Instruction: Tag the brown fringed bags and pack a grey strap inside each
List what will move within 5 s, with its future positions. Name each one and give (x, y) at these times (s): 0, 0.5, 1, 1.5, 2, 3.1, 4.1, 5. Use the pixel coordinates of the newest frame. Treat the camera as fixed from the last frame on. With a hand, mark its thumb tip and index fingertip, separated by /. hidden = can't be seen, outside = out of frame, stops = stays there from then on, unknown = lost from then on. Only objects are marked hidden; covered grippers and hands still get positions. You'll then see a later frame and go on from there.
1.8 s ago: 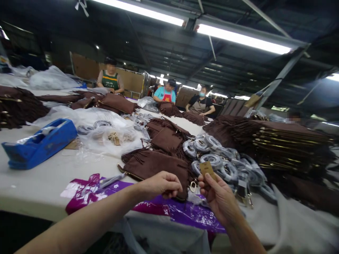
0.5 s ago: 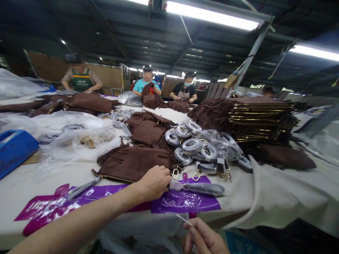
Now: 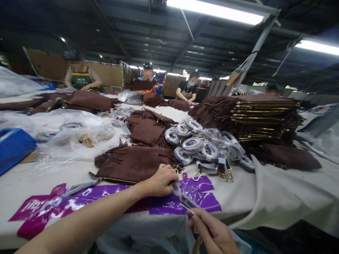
brown fringed bag: (133, 163) (129, 166) (130, 171) (125, 175) (124, 175) (126, 175) (120, 171) (119, 175)
left hand: (170, 187)/(177, 187) (139, 202)/(145, 209) (144, 220)/(145, 213) (121, 232)/(125, 231) (118, 219)/(119, 222) (122, 209)/(123, 216) (125, 195)/(126, 198) (123, 199)/(121, 200)

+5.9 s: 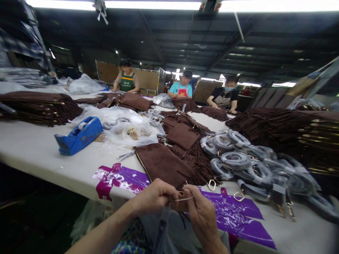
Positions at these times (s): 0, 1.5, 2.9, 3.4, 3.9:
brown fringed bag: (164, 165) (180, 165) (151, 156) stops
left hand: (174, 202)/(176, 210) (156, 175)/(157, 174) (151, 172)/(148, 168) (94, 153)/(97, 156) (95, 154)/(99, 154)
right hand: (186, 192)/(180, 193) (216, 193)/(213, 181) unknown

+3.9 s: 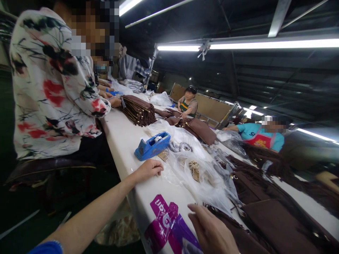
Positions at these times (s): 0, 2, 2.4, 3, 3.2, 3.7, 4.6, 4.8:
brown fringed bag: (241, 236) (241, 236) outside outside outside outside outside outside
left hand: (160, 170)/(163, 173) outside outside outside outside outside outside outside

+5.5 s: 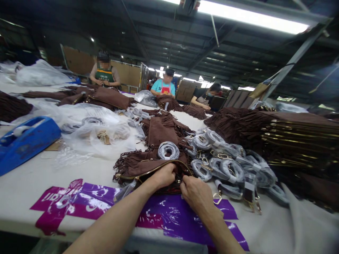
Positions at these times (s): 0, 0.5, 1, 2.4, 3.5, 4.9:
left hand: (173, 174)/(179, 175) (173, 176)/(179, 177) (175, 182)/(177, 187) (173, 175)/(176, 177) (175, 168)/(176, 174) (181, 186)/(182, 191)
right hand: (185, 181)/(184, 186) (181, 178)/(180, 183) (182, 182)/(178, 177) (180, 183)/(180, 190) (189, 191)/(182, 188) (188, 195)/(191, 189)

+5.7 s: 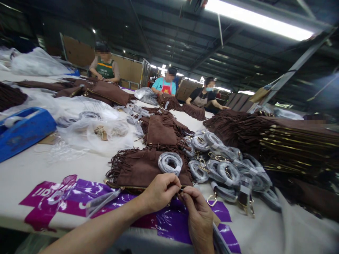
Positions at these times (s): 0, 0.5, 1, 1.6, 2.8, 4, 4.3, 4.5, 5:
brown fringed bag: (148, 170) (149, 170) (148, 170) (148, 171) (147, 170) (160, 180) (159, 176) (157, 177) (158, 178)
coiled grey strap: (170, 163) (170, 163) (170, 163) (170, 163) (170, 163) (143, 227) (155, 196) (158, 185) hidden
left hand: (178, 188)/(179, 192) (178, 188)/(179, 192) (179, 191)/(181, 196) (178, 191)/(180, 195) (174, 189)/(176, 193) (144, 161)/(143, 165) (135, 176)/(138, 173) (135, 175)/(140, 177) (134, 185)/(137, 186)
right hand: (184, 195)/(183, 193) (183, 196)/(181, 195) (187, 195)/(185, 194) (186, 195)/(185, 193) (182, 193)/(179, 191) (151, 207)/(150, 199) (165, 188)/(162, 190) (164, 180)/(162, 179) (168, 190)/(166, 188)

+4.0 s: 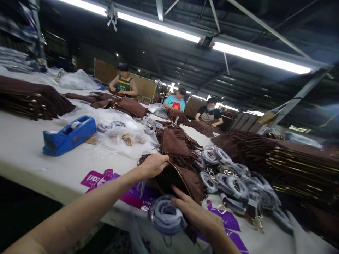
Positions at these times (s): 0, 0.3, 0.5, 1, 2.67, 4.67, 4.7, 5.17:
brown fringed bag: (180, 180) (178, 177) (178, 176) (176, 179) (172, 176) (173, 179) stops
coiled grey strap: (167, 214) (175, 194) (176, 185) hidden hidden hidden hidden hidden
left hand: (167, 163)/(166, 167) (159, 174)/(161, 173) (161, 173)/(164, 175) (158, 181)/(161, 183) (155, 193)/(166, 191) (165, 210)/(159, 212) (165, 210)/(159, 212) (160, 205)/(161, 207)
right hand: (175, 198)/(172, 193) (184, 187)/(181, 189) (183, 181)/(180, 180) (185, 191)/(182, 189) (164, 190)/(160, 193) (174, 199)/(169, 206) (174, 199)/(168, 205) (173, 212)/(168, 210)

